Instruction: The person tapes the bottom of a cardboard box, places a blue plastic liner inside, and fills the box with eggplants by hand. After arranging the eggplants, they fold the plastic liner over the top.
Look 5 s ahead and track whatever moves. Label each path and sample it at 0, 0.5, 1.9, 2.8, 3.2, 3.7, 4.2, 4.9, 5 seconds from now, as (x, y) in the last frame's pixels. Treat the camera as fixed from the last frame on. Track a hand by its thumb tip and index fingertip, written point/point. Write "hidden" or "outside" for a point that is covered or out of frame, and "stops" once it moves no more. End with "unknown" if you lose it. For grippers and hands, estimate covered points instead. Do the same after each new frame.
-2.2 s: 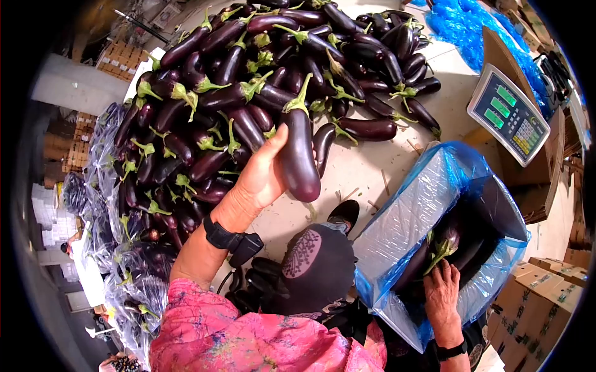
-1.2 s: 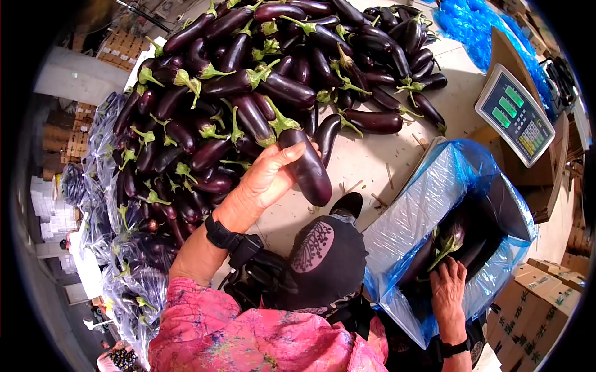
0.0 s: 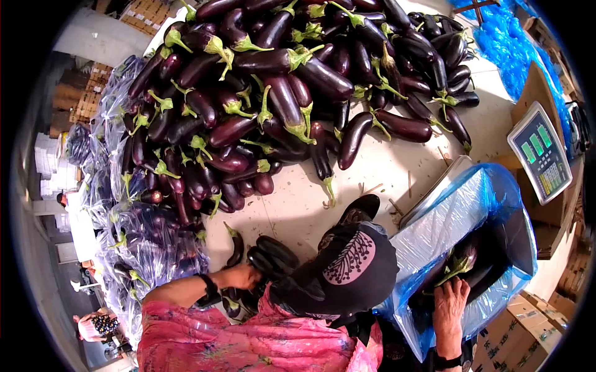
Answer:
long-stemmed purple eggplant: (321, 156) (318, 140) (461, 303) (445, 307) (447, 308) (444, 300) (434, 293) stops
dark eggplant with broad green cap: (465, 254) (465, 254) hidden (475, 258) (475, 263) (479, 257) (472, 251) (490, 253) (490, 253)
left hand: (254, 284)/(258, 280) (346, 127)/(336, 119) (461, 307)/(465, 307) (460, 288)/(467, 283) (462, 293)/(468, 288) (468, 276)/(482, 275) (455, 283)/(463, 287) (518, 206)/(531, 167) (507, 200)/(525, 162)
right hand: (439, 295)/(440, 288) (439, 296)/(441, 289) (440, 309)/(445, 297) (446, 323)/(454, 311) (435, 345)/(441, 336) (435, 307)/(451, 306) (428, 299)/(443, 300) (513, 303)/(533, 298) (513, 295)/(534, 287)

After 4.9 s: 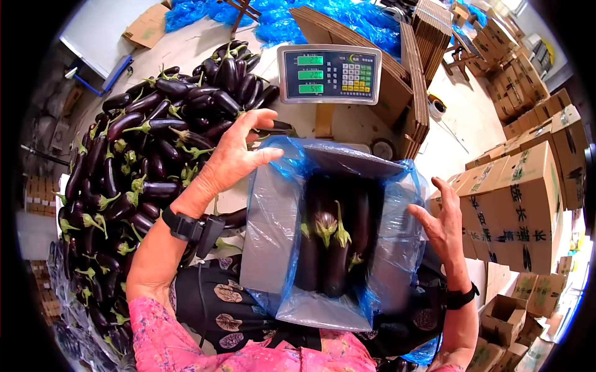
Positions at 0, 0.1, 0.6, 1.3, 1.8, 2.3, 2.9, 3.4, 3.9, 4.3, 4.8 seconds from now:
blue plastic liner: (333, 231) (333, 231) (334, 229) (322, 236) (323, 252) (350, 252) (356, 253) (361, 247) (365, 244) (336, 229) (326, 241)
left hand: (280, 155)/(272, 114) (280, 159)/(274, 114) (284, 152)/(288, 145) (265, 164)/(267, 162) (275, 274)/(294, 235) (304, 300)/(302, 290) (324, 301)/(325, 295) (359, 248)/(383, 217) (366, 221)/(368, 214) (342, 298)/(350, 295) (346, 201)/(348, 189)
right hand: (412, 208)/(437, 178) (402, 202)/(429, 169) (406, 177)/(406, 174) (399, 276)/(405, 267) (369, 299)/(386, 270) (385, 321)/(385, 326) (347, 337)/(354, 278) (363, 267)/(356, 260) (436, 242)/(422, 230) (366, 198)/(365, 193) (337, 232)/(349, 208)

